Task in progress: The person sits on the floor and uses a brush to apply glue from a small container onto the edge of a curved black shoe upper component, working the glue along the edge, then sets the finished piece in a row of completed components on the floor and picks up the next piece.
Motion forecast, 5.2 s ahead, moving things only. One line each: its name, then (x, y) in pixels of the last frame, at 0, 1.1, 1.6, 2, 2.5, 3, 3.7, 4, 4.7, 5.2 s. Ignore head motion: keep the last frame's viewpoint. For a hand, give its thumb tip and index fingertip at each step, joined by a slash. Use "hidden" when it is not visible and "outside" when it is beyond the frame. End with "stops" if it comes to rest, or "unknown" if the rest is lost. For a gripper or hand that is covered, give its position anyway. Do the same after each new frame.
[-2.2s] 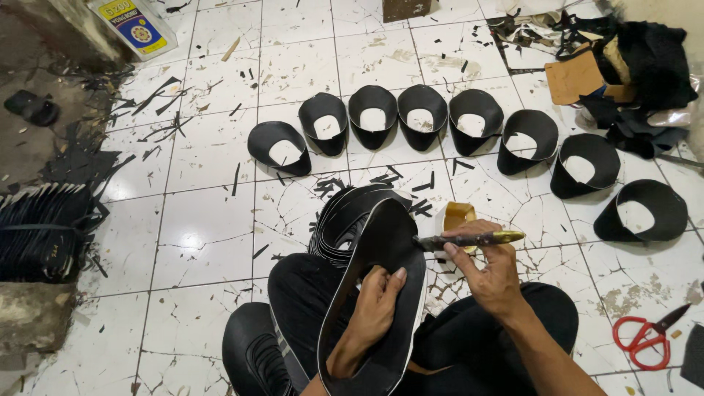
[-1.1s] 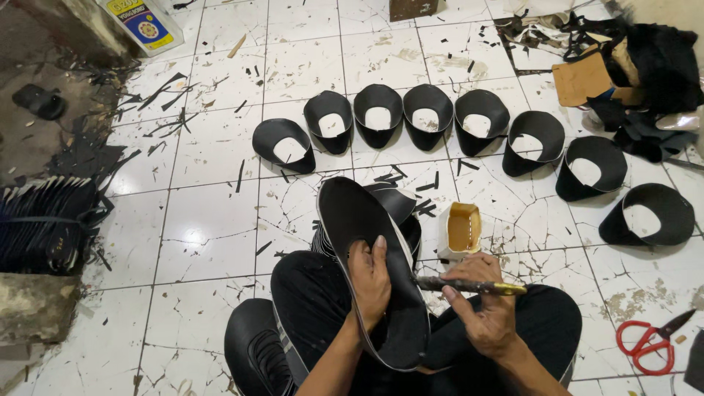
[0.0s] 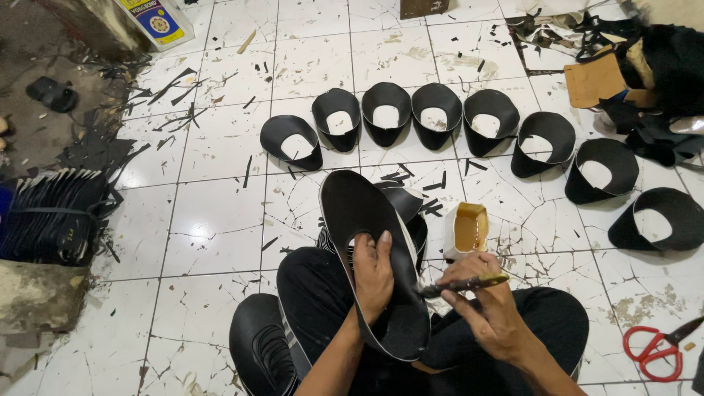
glue brush with yellow-tipped handle: (464, 285) (473, 244) (507, 267) (502, 264) (499, 274) (526, 261) (511, 247) (494, 248) (508, 254) (479, 238)
curved black shoe upper: (375, 266) (323, 186) (249, 178) (255, 180) stops
curved black shoe upper: hidden (380, 218) (380, 218) (380, 218) (380, 216) (463, 264) (444, 309) (399, 306) (384, 261) (360, 259)
left hand: (386, 234)/(383, 248) (304, 205)/(316, 188) (252, 179)/(262, 163) (277, 194)/(290, 192) (398, 228)/(389, 223) (425, 257)/(436, 254) (430, 267)/(436, 257) (421, 255)/(426, 247) (422, 273)/(419, 238) (399, 274)/(398, 241)
right hand: (447, 294)/(443, 289) (426, 264)/(486, 221) (474, 273)/(525, 244) (472, 276)/(518, 244) (466, 286)/(511, 258) (493, 269)/(522, 240) (477, 265)/(514, 221) (463, 268)/(493, 223) (486, 248)/(489, 229) (461, 235)/(465, 229)

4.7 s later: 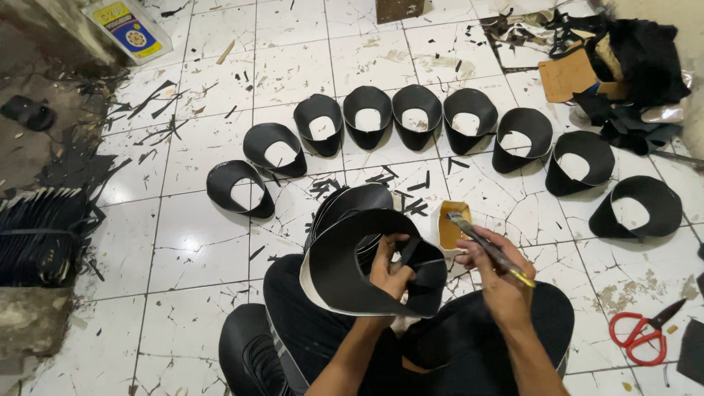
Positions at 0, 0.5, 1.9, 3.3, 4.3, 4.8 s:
glue brush with yellow-tipped handle: (491, 250) (463, 236) (438, 266) (444, 268) (437, 228) (452, 234)
curved black shoe upper: (372, 264) (348, 263) (389, 273) (358, 290) (407, 297) (403, 306)
left hand: (409, 273)/(404, 239) (386, 276)/(384, 242) (395, 267)/(389, 228) (390, 278)/(388, 226) (407, 254)/(376, 232) (412, 257)/(409, 259)
right hand: (470, 245)/(472, 226) (446, 233)/(449, 227) (423, 276)/(418, 267) (421, 265)/(419, 250) (417, 274)/(435, 215) (443, 242)/(440, 228)

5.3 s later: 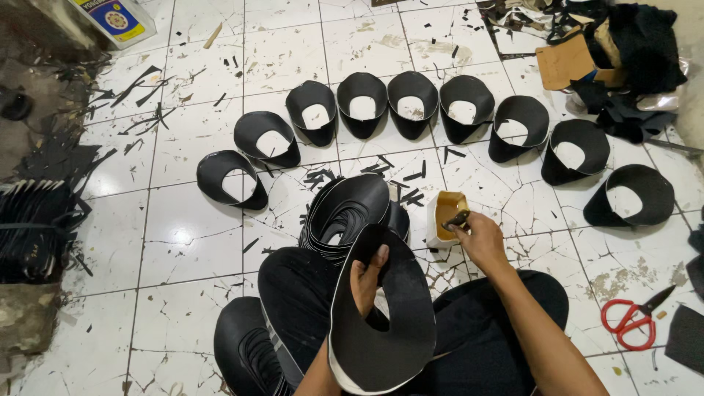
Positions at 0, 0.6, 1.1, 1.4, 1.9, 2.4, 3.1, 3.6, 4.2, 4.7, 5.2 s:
glue brush with yellow-tipped handle: (456, 220) (466, 225) (480, 238) (472, 235) (455, 242) (450, 257) (463, 240) (451, 218) (470, 251) (469, 236) (473, 266)
curved black shoe upper: (382, 308) (360, 255) (350, 223) (377, 234) (399, 301) (395, 297) (403, 293) (360, 310) (383, 301) (386, 299) (367, 277)
left hand: (386, 245)/(391, 265) (382, 245)/(386, 256) (395, 258)/(405, 270) (401, 257)/(408, 262) (385, 249)/(396, 240) (372, 252)/(376, 230) (372, 247)/(370, 227) (368, 253)/(356, 236) (387, 255)/(392, 249) (391, 248)/(391, 239) (354, 228)/(356, 221)
right hand: (443, 222)/(450, 217) (455, 237)/(466, 231) (450, 246)/(450, 235) (445, 243)/(442, 235) (435, 254)/(433, 248) (439, 277)/(436, 272) (449, 257)/(442, 256) (437, 225)/(448, 220) (441, 255)/(445, 240) (444, 244)/(441, 235) (454, 274)/(448, 262)

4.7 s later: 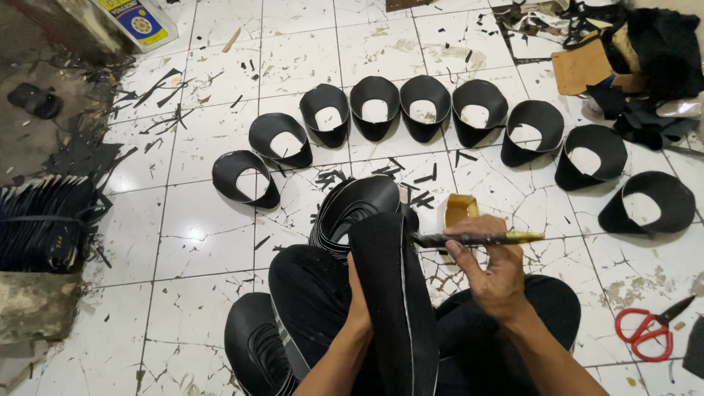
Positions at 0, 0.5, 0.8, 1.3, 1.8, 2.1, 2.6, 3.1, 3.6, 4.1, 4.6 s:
glue brush with yellow-tipped handle: (479, 239) (482, 270) (468, 262) (484, 231) (481, 236) (476, 248) (493, 206) (471, 215) (462, 229) (456, 243) (461, 248)
curved black shoe upper: (394, 299) (376, 278) (385, 268) (390, 272) (382, 270) (361, 260) (335, 283) (326, 292) (357, 282) (341, 286) (341, 311)
left hand: (399, 249)/(400, 240) (363, 229)/(365, 222) (376, 231)/(377, 224) (406, 263)/(409, 256) (401, 257)/(405, 252) (379, 252)/(384, 245) (385, 275)/(380, 258) (370, 264)/(382, 277) (393, 274)/(400, 295) (376, 263)/(387, 281) (367, 257)/(383, 276)
right hand: (453, 245)/(450, 237) (463, 277)/(457, 265) (437, 288)/(454, 247) (455, 241)/(452, 229) (453, 241)/(452, 230) (454, 260)/(450, 249) (469, 211)/(469, 204) (458, 217)/(462, 211) (440, 243)/(435, 236) (443, 255)/(441, 244) (444, 261)/(441, 254)

